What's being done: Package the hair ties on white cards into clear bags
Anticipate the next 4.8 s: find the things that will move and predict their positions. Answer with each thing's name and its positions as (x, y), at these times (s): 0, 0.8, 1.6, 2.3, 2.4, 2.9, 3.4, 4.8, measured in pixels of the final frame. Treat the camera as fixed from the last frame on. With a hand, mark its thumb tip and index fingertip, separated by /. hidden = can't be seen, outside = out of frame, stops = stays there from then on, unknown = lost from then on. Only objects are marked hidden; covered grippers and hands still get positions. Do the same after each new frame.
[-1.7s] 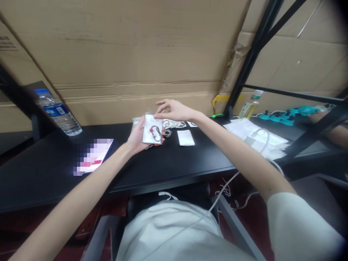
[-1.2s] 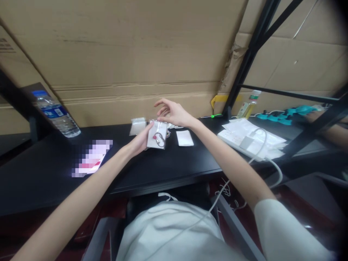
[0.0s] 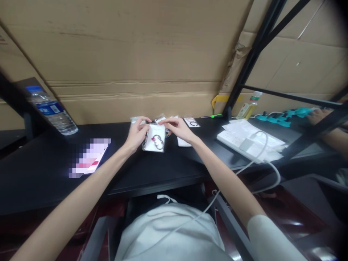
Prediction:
bagged white card with red-charm hair tie: (155, 138) (156, 122) (162, 121) stops
clear plastic bag: hidden hidden (140, 123) (139, 124) (139, 123) (149, 121) (154, 122) (152, 127)
left hand: (151, 127)/(151, 123) (154, 114)/(152, 112) (138, 119)/(134, 117) (136, 126)/(132, 121) (136, 124)/(134, 119) (148, 120)/(149, 118) (159, 130)/(154, 117) (155, 134)/(154, 119)
right hand: (163, 125)/(158, 125) (162, 114)/(159, 112) (164, 120)/(163, 118) (165, 119)/(162, 118) (164, 118)/(161, 116) (161, 118)/(159, 114) (159, 121)/(162, 118) (157, 127)/(157, 128)

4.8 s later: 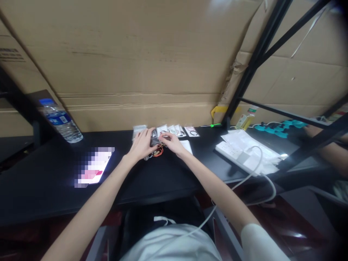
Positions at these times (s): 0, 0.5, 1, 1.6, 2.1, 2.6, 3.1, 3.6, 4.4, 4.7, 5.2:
white card: (186, 146) (186, 146) (186, 146) (186, 146) (185, 149) (185, 149) (183, 156) (183, 157) (182, 156) (183, 156) (180, 150)
right hand: (159, 138)/(159, 139) (159, 134)/(154, 140) (159, 135)/(157, 137) (166, 130)/(163, 132) (184, 145)/(183, 141) (183, 145)/(183, 141) (182, 136)/(182, 136) (183, 155)/(180, 146) (183, 154)/(180, 147) (183, 154)/(180, 147) (180, 147)/(177, 143)

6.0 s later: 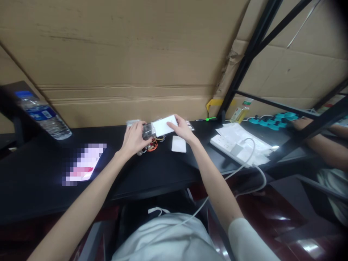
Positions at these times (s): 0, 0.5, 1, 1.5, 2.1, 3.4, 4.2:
left hand: (152, 137)/(148, 126) (153, 139)/(147, 127) (153, 139)/(147, 127) (157, 141)/(149, 125) (157, 140)/(152, 125) (156, 142)/(154, 122) (156, 141)/(153, 122)
right hand: (168, 123)/(169, 121) (166, 125)/(167, 118) (168, 122)/(168, 115) (166, 121)/(167, 114) (164, 124)/(166, 123) (163, 130)/(162, 125) (166, 129)/(162, 123)

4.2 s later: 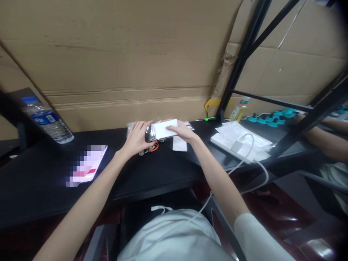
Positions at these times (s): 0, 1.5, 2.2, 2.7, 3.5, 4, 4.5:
white card: (165, 129) (164, 130) (161, 130) (158, 128) (154, 131) stops
left hand: (156, 141)/(153, 122) (155, 133)/(154, 130) (159, 138)/(154, 123) (155, 138)/(153, 123) (155, 138)/(154, 124) (157, 141)/(157, 124) (157, 140)/(158, 127)
right hand: (166, 129)/(162, 123) (164, 130)/(160, 124) (160, 130)/(160, 123) (157, 130)/(158, 127) (156, 133)/(158, 127) (157, 133)/(161, 130) (156, 134)/(159, 131)

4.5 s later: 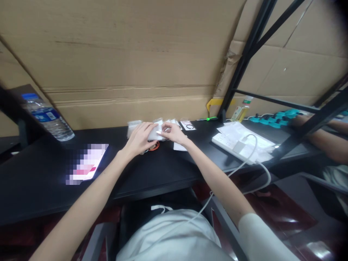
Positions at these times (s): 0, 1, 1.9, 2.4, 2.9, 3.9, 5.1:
clear plastic bag: (154, 131) (142, 122) (141, 122) (146, 124) (147, 125) (152, 133) (152, 135)
white card: (154, 131) (142, 123) (140, 122) (145, 127) (145, 127) (152, 134) (152, 135)
black hair tie: hidden hidden (157, 137) (159, 136) (162, 129) (159, 132) (158, 134)
left hand: (158, 139)/(160, 126) (148, 128)/(143, 116) (146, 128)/(139, 115) (151, 125)/(145, 120) (153, 132)/(145, 121) (159, 141)/(156, 127) (160, 143)/(157, 129)
right hand: (157, 133)/(160, 130) (155, 145)/(154, 144) (158, 128)/(158, 131) (159, 126)/(159, 132) (161, 123)/(161, 128) (159, 128)/(161, 128) (163, 133)/(163, 133)

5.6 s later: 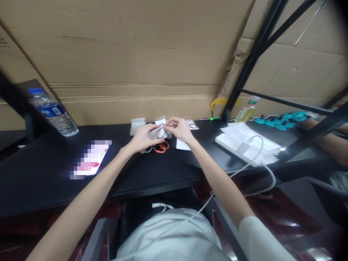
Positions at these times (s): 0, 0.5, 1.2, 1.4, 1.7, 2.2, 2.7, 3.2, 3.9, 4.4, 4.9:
black hair tie: (162, 133) (158, 131) (158, 136) (158, 138) (156, 138) (153, 133) (152, 135) (150, 136) stops
left hand: (165, 141)/(162, 128) (163, 138)/(158, 125) (153, 120)/(153, 123) unknown
right hand: (163, 128)/(166, 127) (163, 126)/(164, 125) (158, 130)/(157, 122) (157, 132)/(155, 124) (154, 132)/(153, 123) (159, 115)/(163, 115) (157, 130)/(157, 128) (153, 133)/(153, 133) (153, 131)/(154, 130) (151, 134)/(154, 137) (154, 136)/(158, 133)

